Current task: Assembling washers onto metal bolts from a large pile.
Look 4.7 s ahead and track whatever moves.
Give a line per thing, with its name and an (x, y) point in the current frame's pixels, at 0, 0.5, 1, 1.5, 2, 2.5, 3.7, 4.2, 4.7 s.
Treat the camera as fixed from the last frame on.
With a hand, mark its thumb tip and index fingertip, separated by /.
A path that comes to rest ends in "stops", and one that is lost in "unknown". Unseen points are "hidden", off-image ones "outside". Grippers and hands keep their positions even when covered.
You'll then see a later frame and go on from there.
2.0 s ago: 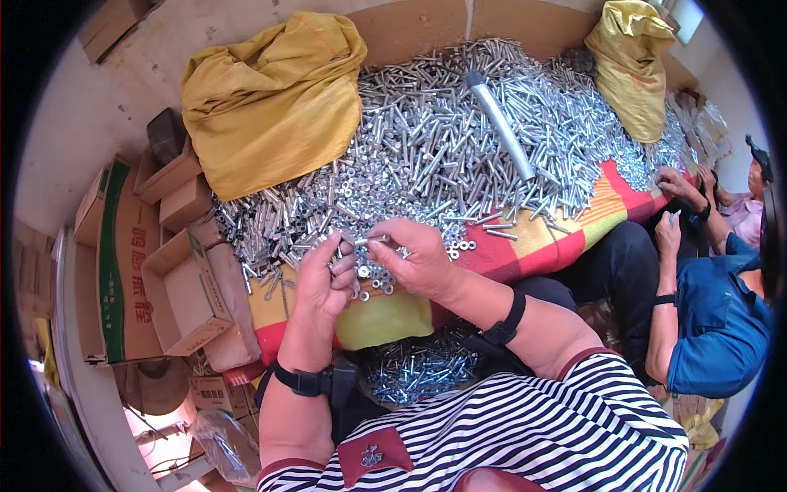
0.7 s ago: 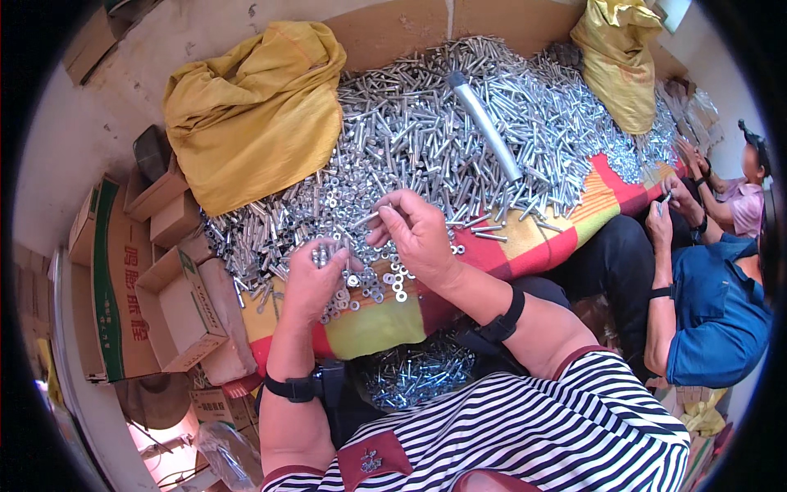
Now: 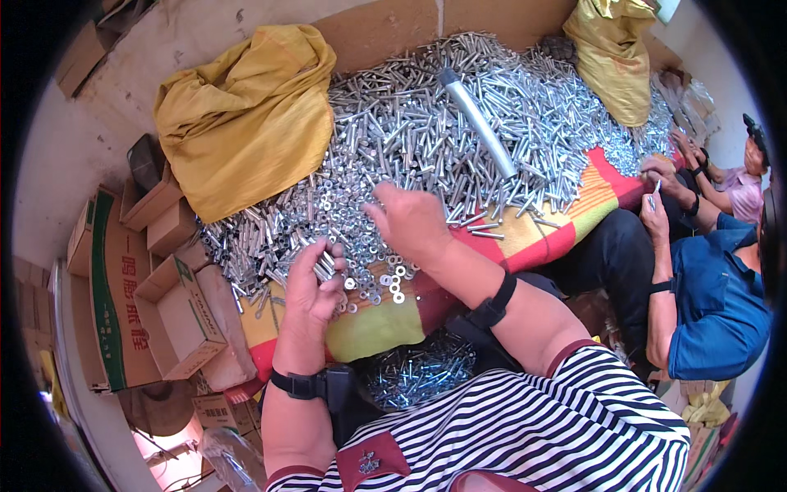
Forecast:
bunch of metal bolts: (325, 264) (334, 240) (339, 247) (333, 249) (293, 228) (316, 230) (308, 275) (293, 282) (308, 289)
silver bolt: hidden hidden (399, 200) (366, 237) hidden hidden hidden hidden hidden
silver bolt: hidden hidden hidden hidden hidden hidden hidden (366, 214) (347, 287)
left hand: (323, 239)/(326, 248) (354, 241)/(332, 245) (357, 241)/(359, 242) (354, 241)/(352, 245) (307, 214)/(306, 220) (336, 228)/(325, 225) (305, 254)/(309, 253) (308, 282)/(294, 285) (307, 259)/(310, 268)
right hand: (367, 212)/(382, 210) (390, 188)/(400, 180) (394, 202)/(394, 202) (373, 231)/(382, 250) (385, 223)/(392, 220) (387, 203)/(391, 203) (380, 201)/(388, 205) (366, 220)/(370, 213) (357, 293)/(359, 283)

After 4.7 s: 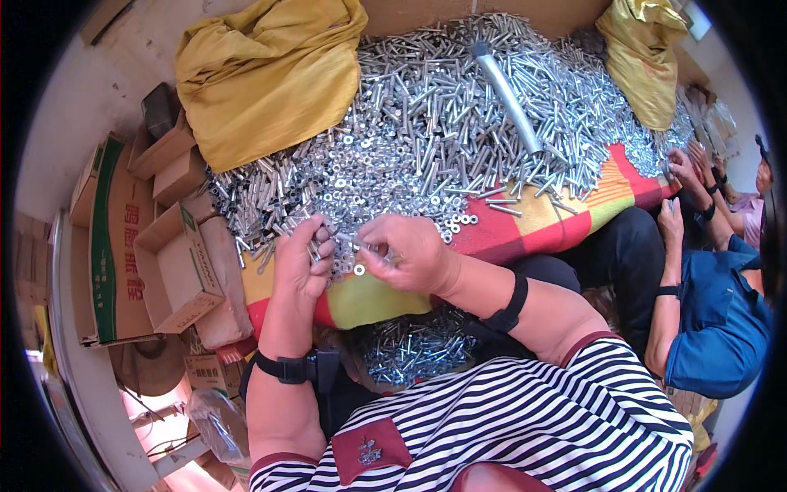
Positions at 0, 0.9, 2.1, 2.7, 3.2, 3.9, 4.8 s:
bunch of metal bolts: (315, 246) (273, 242) (329, 262) (268, 236) (328, 233) (340, 213) (250, 263)
silver bolt: hidden hidden hidden (398, 172) (375, 189) (374, 215) hidden
left hand: (317, 215)/(319, 225) (289, 239)/(283, 242) (328, 236)/(334, 236) (283, 235)/(276, 243) (341, 215)/(340, 216) (363, 206)/(359, 213) (268, 260)/(267, 265)
right hand: (367, 251)/(371, 240) (403, 181)/(407, 175) (355, 252)/(365, 246) (401, 175)/(408, 169) (386, 175)/(382, 180) (384, 212)/(395, 232) (389, 198)/(396, 195)

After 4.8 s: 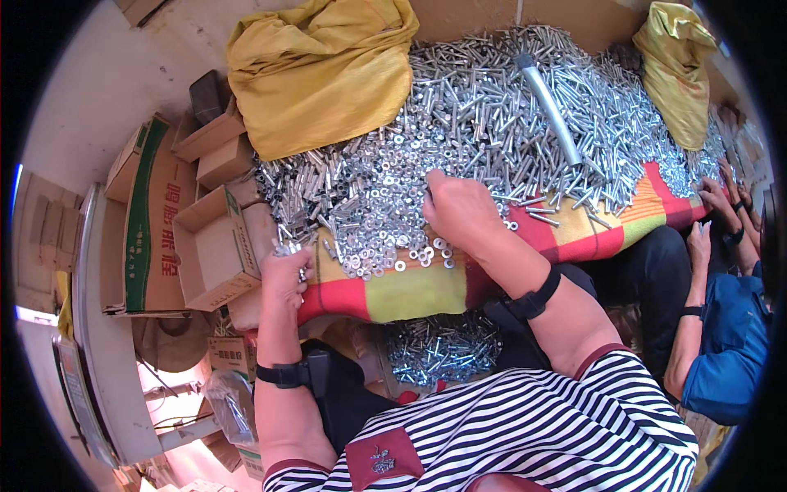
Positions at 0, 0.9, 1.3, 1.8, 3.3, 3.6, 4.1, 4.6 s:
bunch of metal bolts: (290, 250) (363, 246) (409, 246) hidden (408, 294) (380, 253) (360, 209) (354, 247)
silver bolt: hidden (383, 224) (420, 235) hidden hidden hidden hidden hidden
left hand: (309, 249)/(307, 254) (365, 213)/(364, 227) (412, 223)/(423, 230) (387, 269)/(398, 238) (410, 261)/(424, 258) (401, 251)/(406, 252) (384, 208)/(386, 208) (368, 254)/(367, 249)
right hand: (434, 198)/(442, 196) (400, 247)/(395, 234) (412, 243)/(415, 190) (383, 322)/(377, 238) (406, 283)/(420, 242) (450, 265)/(472, 205) (400, 304)/(403, 229) (409, 285)/(389, 237)

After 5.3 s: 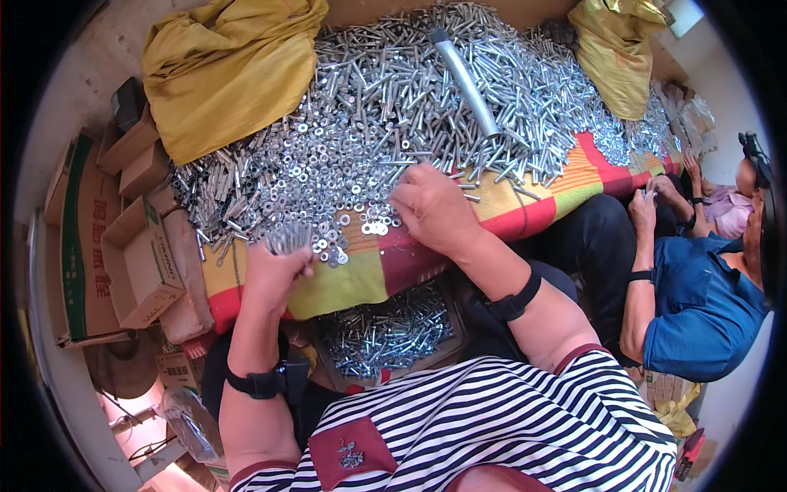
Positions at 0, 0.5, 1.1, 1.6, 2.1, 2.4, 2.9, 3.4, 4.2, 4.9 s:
bunch of metal bolts: (289, 239) (309, 234) (324, 234) (324, 233) (352, 251) (345, 257) (337, 233) (333, 240) (350, 254) (314, 242)
left hand: (311, 246)/(311, 241) (335, 240)/(336, 237) (349, 241)/(351, 233) (348, 239)/(345, 238) (374, 262)/(367, 247) (375, 262)/(368, 247) (361, 243)/(355, 234) (357, 250)/(352, 239) (368, 264)/(358, 256) (336, 255)/(329, 252)
right hand: (399, 205)/(396, 199) (374, 218)/(378, 219) (382, 212)/(383, 204) (392, 236)/(389, 228) (391, 239)/(391, 238) (393, 235)/(389, 242) (402, 229)/(405, 218) (376, 230)/(368, 226) (392, 181)/(351, 185) (373, 226)/(372, 218)

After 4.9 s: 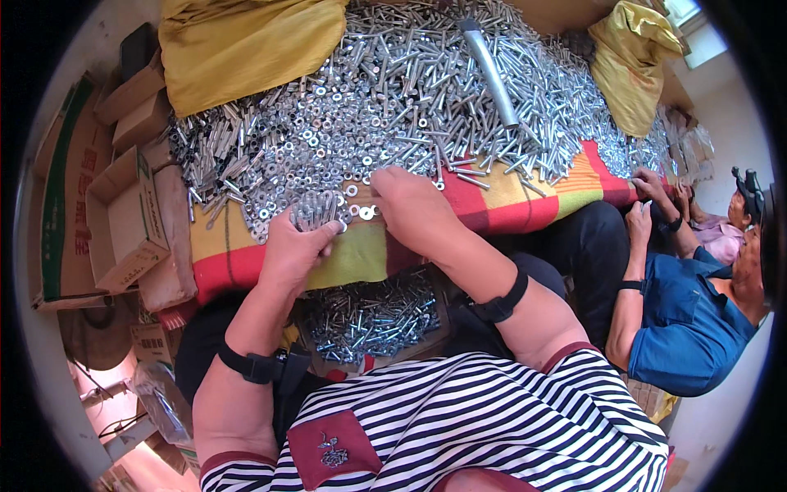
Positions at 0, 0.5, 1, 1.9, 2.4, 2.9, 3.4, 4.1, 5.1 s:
bunch of metal bolts: (317, 210) (338, 220) (348, 222) (326, 209) (342, 208) (373, 226) (340, 238) (332, 209) (335, 212)
flat metal washer: hidden hidden hidden (380, 186) (385, 206) hidden hidden hidden hidden
left hand: (339, 227)/(332, 222) (360, 235)/(350, 227) (370, 235)/(362, 220) (355, 222)/(348, 218) (370, 225)/(367, 218) (391, 241)/(384, 226) (362, 254)/(355, 247) (358, 222)/(349, 220) (363, 223)/(358, 219)
right hand: (382, 200)/(382, 193) (396, 207)/(399, 204) (393, 208)/(392, 211) (392, 191)/(395, 191) (393, 206)/(389, 197) (404, 164)/(380, 169) (395, 196)/(393, 194) (398, 214)/(396, 209) (405, 202)/(407, 201)

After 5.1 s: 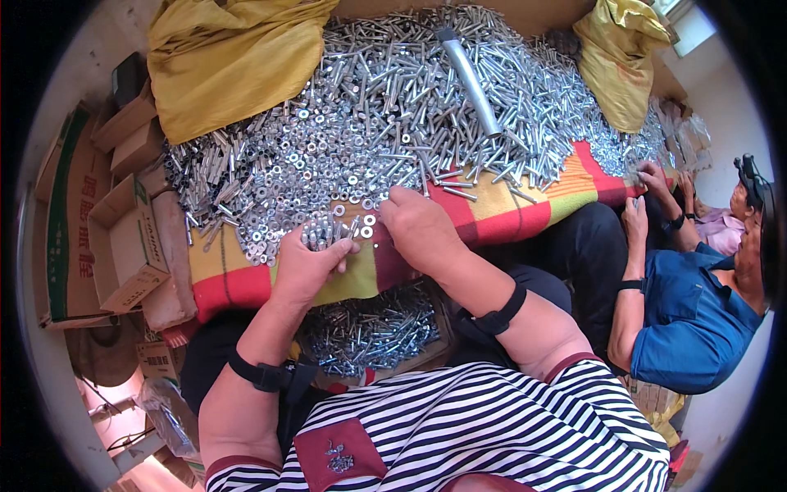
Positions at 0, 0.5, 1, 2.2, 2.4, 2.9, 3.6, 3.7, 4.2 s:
bunch of metal bolts: (323, 232) (333, 238) (336, 223) (329, 218) (350, 233) (327, 264) (320, 234) (325, 231) (341, 238)
flat metal washer: hidden hidden hidden hidden hidden (368, 221) (369, 221) (374, 215) (379, 231)
left hand: (350, 242)/(346, 238) (357, 246)/(352, 239) (363, 240)/(357, 232) (358, 238)/(352, 228) (373, 250)/(366, 242) (349, 285)/(344, 271) (345, 243)/(336, 242) (351, 243)/(343, 240) (368, 251)/(362, 235)
right hand: (392, 219)/(394, 218) (375, 228)/(377, 224) (383, 224)/(373, 218) (366, 211)/(372, 220) (390, 174)/(368, 190) (372, 202)/(372, 201) (375, 207)/(381, 200) (376, 217)/(380, 214) (382, 230)/(382, 228)

